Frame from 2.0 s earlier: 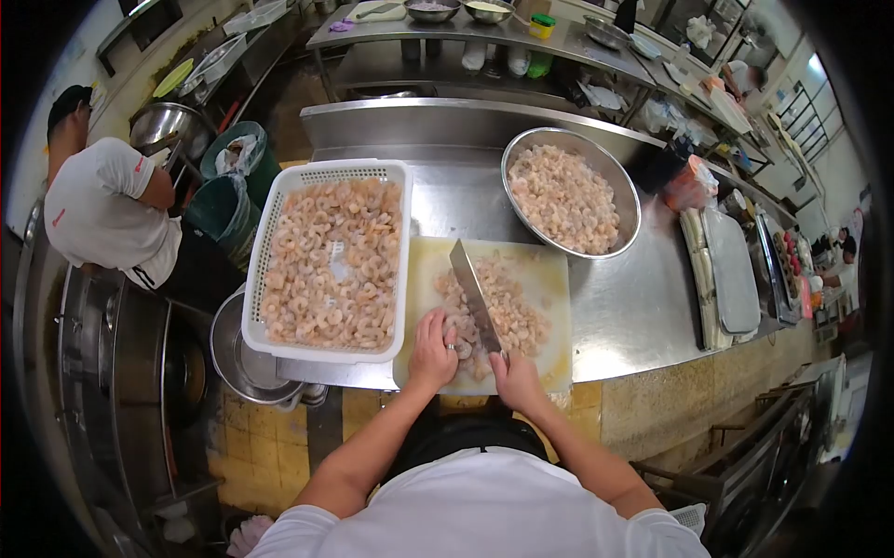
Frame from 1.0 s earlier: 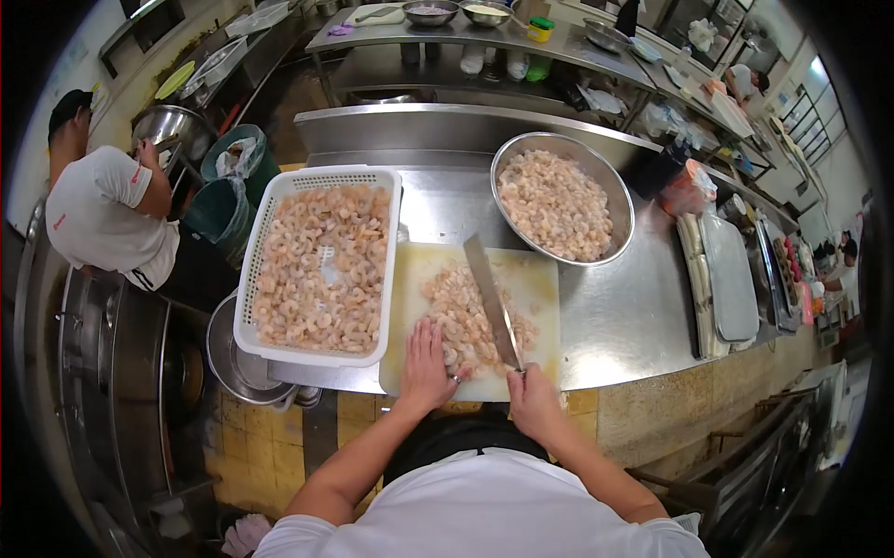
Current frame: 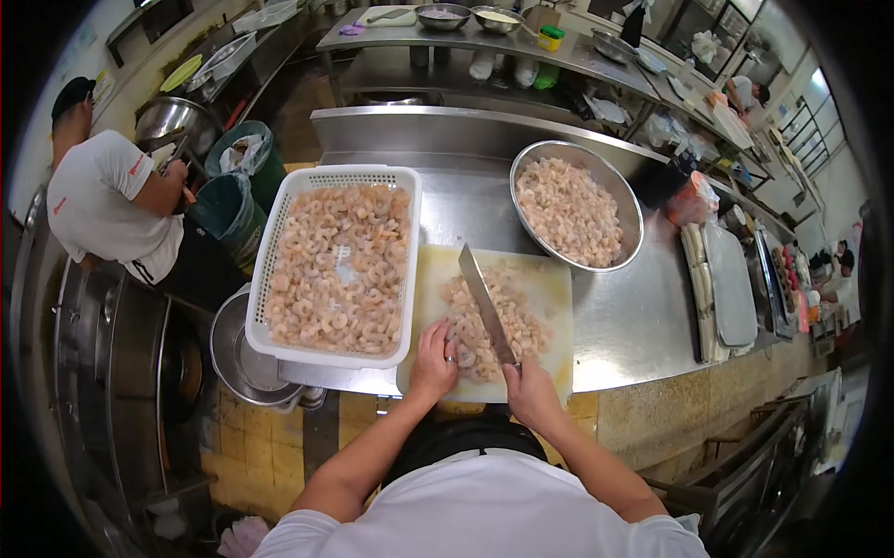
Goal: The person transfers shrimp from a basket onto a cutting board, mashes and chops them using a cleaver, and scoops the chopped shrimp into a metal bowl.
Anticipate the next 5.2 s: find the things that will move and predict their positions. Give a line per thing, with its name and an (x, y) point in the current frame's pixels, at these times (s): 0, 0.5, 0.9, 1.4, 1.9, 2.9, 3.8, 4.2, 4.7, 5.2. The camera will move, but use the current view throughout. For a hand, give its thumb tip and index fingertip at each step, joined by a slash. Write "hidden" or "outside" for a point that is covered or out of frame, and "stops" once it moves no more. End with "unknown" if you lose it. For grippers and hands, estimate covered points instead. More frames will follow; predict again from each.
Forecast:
steel cleaver: (486, 306) (477, 301) (468, 310) (503, 300) (503, 331) (537, 287) (510, 267) (504, 283) (500, 300) (540, 300)
left hand: (451, 346)/(447, 324) (447, 346)/(445, 325) (454, 350)/(441, 324) (482, 368)/(453, 328) (474, 358)/(451, 324) (472, 345)/(451, 316) stops
right hand: (506, 368)/(518, 376) (490, 370)/(501, 375) (484, 369)/(494, 375) (526, 353)/(532, 363) (527, 383)/(534, 392) (554, 333)/(561, 347) (535, 326)/(545, 336) (535, 340)/(545, 347) (531, 344)/(542, 351) (569, 347)/(576, 359)

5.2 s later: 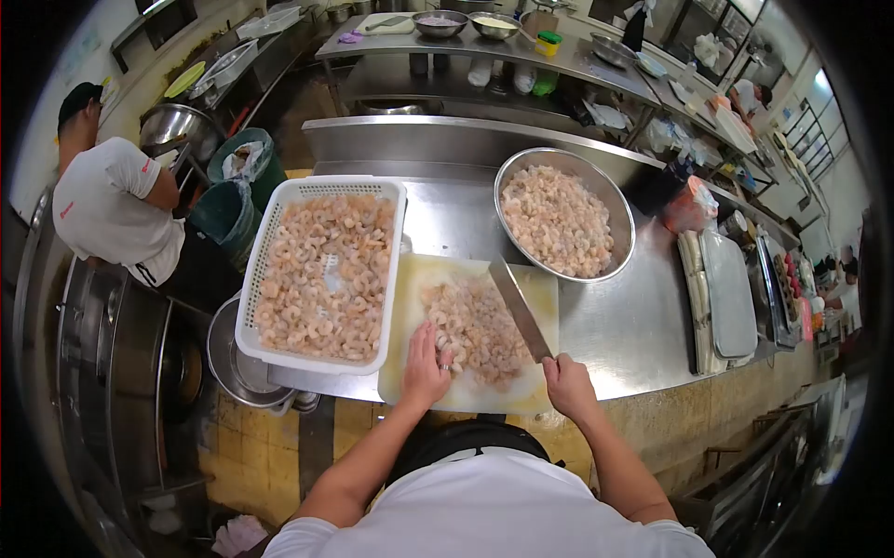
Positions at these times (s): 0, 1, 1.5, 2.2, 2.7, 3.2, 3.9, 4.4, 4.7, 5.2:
steel cleaver: (520, 311) (496, 325) (454, 318) (458, 313) (456, 316) (453, 319) (452, 320) (449, 313) (459, 314) (482, 336)
left hand: (449, 351)/(431, 325) (440, 354)/(427, 330) (441, 365)/(434, 343) (439, 376)/(426, 345) (442, 387)/(428, 350) (436, 393)/(425, 355) (430, 391)/(423, 360) (432, 388)/(423, 356) (437, 390)/(426, 356) (445, 393)/(434, 358)
right hand: (547, 359)/(556, 371) (517, 386)/(528, 396) (470, 373)/(481, 382) (469, 373)/(481, 384) (473, 372)/(484, 383) (463, 380)/(474, 392) (462, 379)/(471, 391) (458, 378)/(468, 388) (470, 379)/(479, 391) (485, 402)/(495, 409)

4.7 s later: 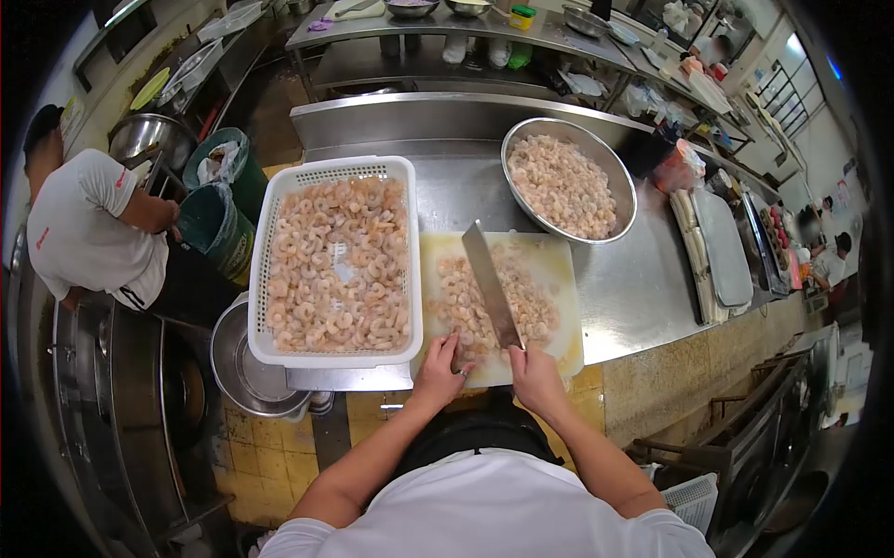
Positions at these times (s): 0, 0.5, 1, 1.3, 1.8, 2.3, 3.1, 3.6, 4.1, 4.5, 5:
steel cleaver: (492, 286) (515, 305) (486, 300) (496, 290) (503, 286) (494, 293) (506, 281) (488, 306) (490, 302) (494, 301) (494, 278)
left hand: (472, 367)/(457, 334) (481, 368)/(466, 335) (476, 364)/(464, 337) (472, 360)/(461, 337) (483, 348)/(477, 334) (474, 353)/(473, 345) (487, 347)/(485, 335) (481, 346)/(481, 336) (476, 344)/(469, 338) (454, 321)/(430, 299) (463, 328)/(458, 314)
right hand: (513, 349)/(520, 360) (528, 370)/(536, 376) (511, 353)/(521, 361) (520, 352)/(530, 361) (528, 337)/(539, 346) (519, 355)/(529, 364) (531, 348)/(541, 356) (517, 355)/(528, 362) (518, 355)/(529, 363) (523, 351)/(534, 359) (522, 342)/(530, 351)

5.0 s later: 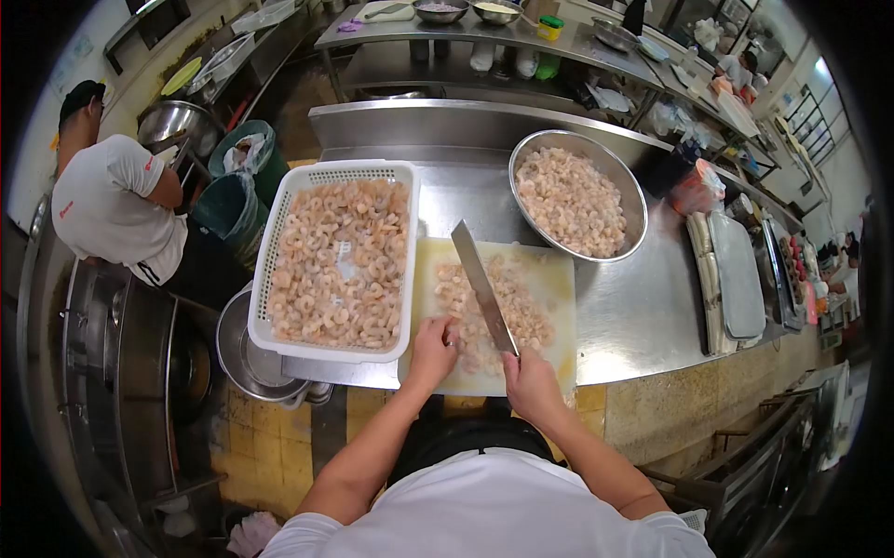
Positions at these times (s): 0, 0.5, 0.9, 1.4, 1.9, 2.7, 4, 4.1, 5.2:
steel cleaver: (483, 289) (469, 309) (469, 309) (469, 298) (469, 309) (480, 331) (506, 294) (500, 302) (473, 320)
left hand: (453, 335)/(450, 321) (456, 336)/(451, 328) (451, 334)/(444, 322) (445, 325)/(437, 309) (440, 329)/(430, 310) (431, 328)/(425, 308) (462, 317)/(466, 309) (462, 319)/(464, 312) (453, 351)/(443, 333)
right hand: (504, 356)/(514, 366) (493, 360)/(504, 370) (494, 361)/(506, 371) (501, 368)/(506, 381) (503, 372)/(512, 382) (520, 377)/(530, 387) (530, 356)/(535, 369) (525, 360)/(531, 369) (496, 376)/(505, 386)

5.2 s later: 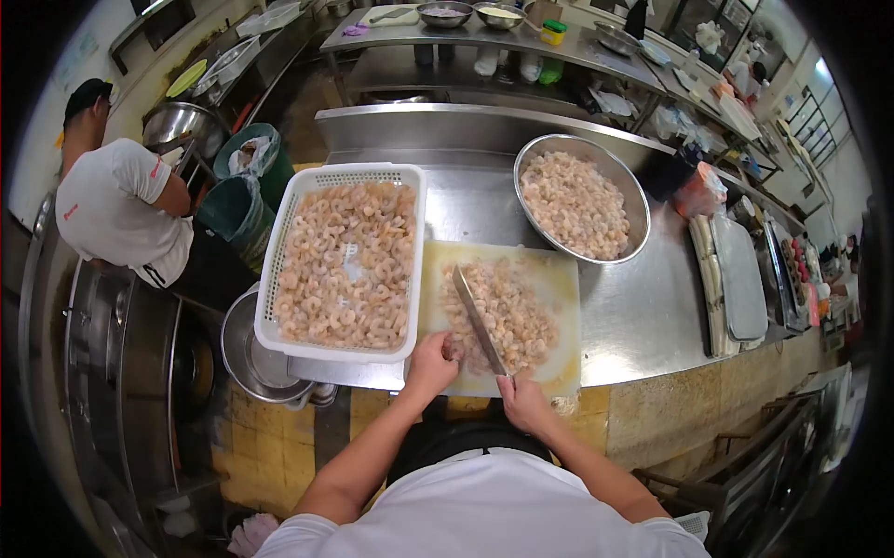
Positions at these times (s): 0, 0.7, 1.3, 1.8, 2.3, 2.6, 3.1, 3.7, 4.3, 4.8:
steel cleaver: (479, 321) (463, 308) (457, 312) (468, 312) (471, 307) (470, 305) (461, 301) (465, 316) (481, 295) (460, 312)
left hand: (459, 352)/(449, 334) (444, 350)/(441, 338) (435, 353)/(428, 340) (445, 354)/(443, 338) (447, 352)/(445, 336) (445, 347)/(443, 337) (437, 345)/(437, 335) (442, 359)/(441, 350) (456, 346)/(457, 333) (439, 346)/(434, 332)
right hand: (502, 377)/(511, 387) (476, 376)/(484, 391) (469, 374)/(478, 388) (482, 368)/(490, 383) (481, 369)/(491, 376) (483, 370)/(491, 372) (467, 366)/(478, 368) (477, 377)/(486, 380) (492, 366)/(502, 369) (473, 370)/(482, 375)

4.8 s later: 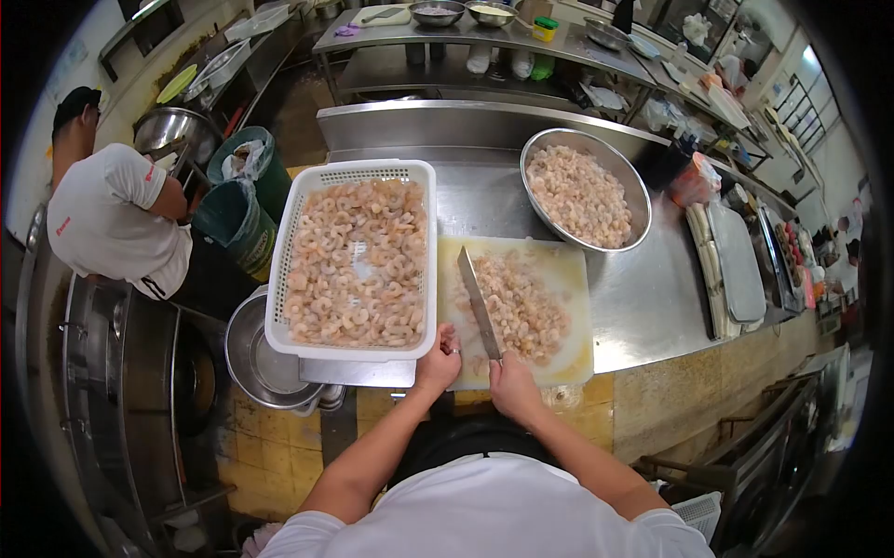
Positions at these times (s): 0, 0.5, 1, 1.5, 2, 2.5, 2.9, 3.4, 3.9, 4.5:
steel cleaver: (478, 304) (470, 298) (491, 294) (487, 289) (475, 301) (485, 300) (495, 299) (487, 307) (515, 304) (553, 281)
left hand: (455, 341)/(449, 327) (452, 343)/(449, 326) (464, 342)/(456, 334) (458, 342)/(455, 328) (451, 342)/(448, 327) (450, 344)/(447, 331) (456, 361)/(450, 344) (473, 372)/(462, 351) (485, 346)/(481, 337) (487, 313)/(483, 302)
right hand: (495, 361)/(503, 365) (485, 355)/(494, 358) (509, 361)/(517, 368) (501, 362)/(510, 365) (489, 359)/(497, 358) (500, 360)/(510, 363) (511, 359)/(521, 363) (504, 374)/(514, 378) (530, 359)/(538, 365) (567, 346)/(573, 351)

